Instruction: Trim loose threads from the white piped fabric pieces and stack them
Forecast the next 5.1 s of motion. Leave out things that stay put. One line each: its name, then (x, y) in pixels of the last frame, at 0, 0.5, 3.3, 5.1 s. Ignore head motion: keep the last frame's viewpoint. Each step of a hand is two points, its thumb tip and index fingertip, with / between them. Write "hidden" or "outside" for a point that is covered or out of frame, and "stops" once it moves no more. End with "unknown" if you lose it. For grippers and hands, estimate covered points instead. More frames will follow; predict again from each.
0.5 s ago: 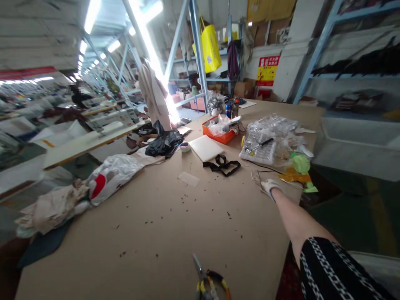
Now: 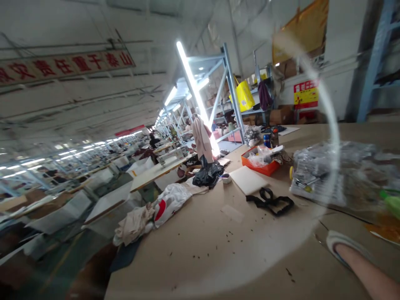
thin-framed eyeglasses: hidden (252, 279) outside hidden

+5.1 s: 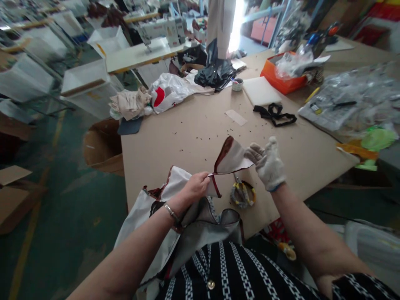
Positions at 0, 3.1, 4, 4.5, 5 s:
yellow-handled scissors: (241, 191) (246, 206) hidden hidden (286, 146)
bunch of linked white piped fabric pieces: (175, 221) (175, 206) (182, 228) (180, 217) (177, 207)
white piped fabric piece: (233, 157) (251, 173) (251, 173) (251, 173) hidden
white piped fabric piece: hidden (233, 203) (253, 193) (314, 217) (252, 176)
white piped fabric piece: hidden hidden hidden (221, 223) (227, 214)
left hand: (210, 179)/(212, 183) (232, 184)/(232, 189) (227, 182)/(224, 173) (215, 203)/(219, 207) (228, 190)/(228, 195)

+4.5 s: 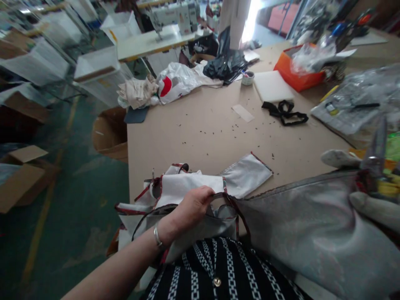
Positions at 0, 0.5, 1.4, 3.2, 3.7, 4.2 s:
yellow-handled scissors: hidden (291, 146) (246, 204) hidden (275, 168) (253, 205)
bunch of linked white piped fabric pieces: (175, 208) (174, 198) (172, 197) (161, 210) (174, 201) (175, 199)
white piped fabric piece: (312, 223) (252, 175) (250, 173) (237, 178) hidden hidden
white piped fabric piece: (216, 218) (224, 210) (221, 213) (282, 219) (249, 177) (255, 176)
left hand: (212, 198)/(215, 202) (227, 186)/(226, 192) (230, 185)/(228, 188) (197, 228)/(198, 237) (227, 183)/(227, 188) (230, 183)/(229, 187)

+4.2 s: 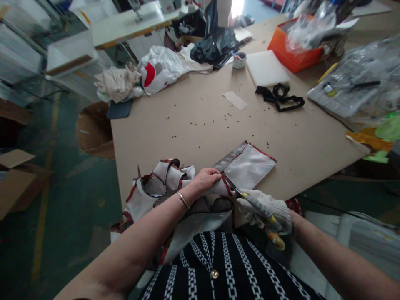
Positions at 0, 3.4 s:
white piped fabric piece: (248, 167) (238, 157)
white piped fabric piece: (211, 215) (252, 169)
left hand: (222, 177)/(222, 181) (227, 187)/(228, 188)

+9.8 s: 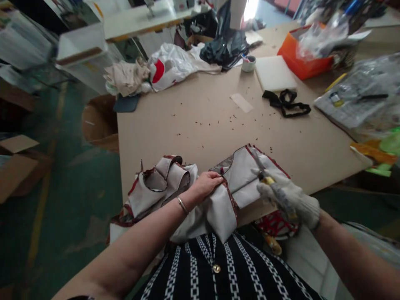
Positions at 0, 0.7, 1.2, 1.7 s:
yellow-handled scissors: (269, 181) hidden hidden (238, 195)

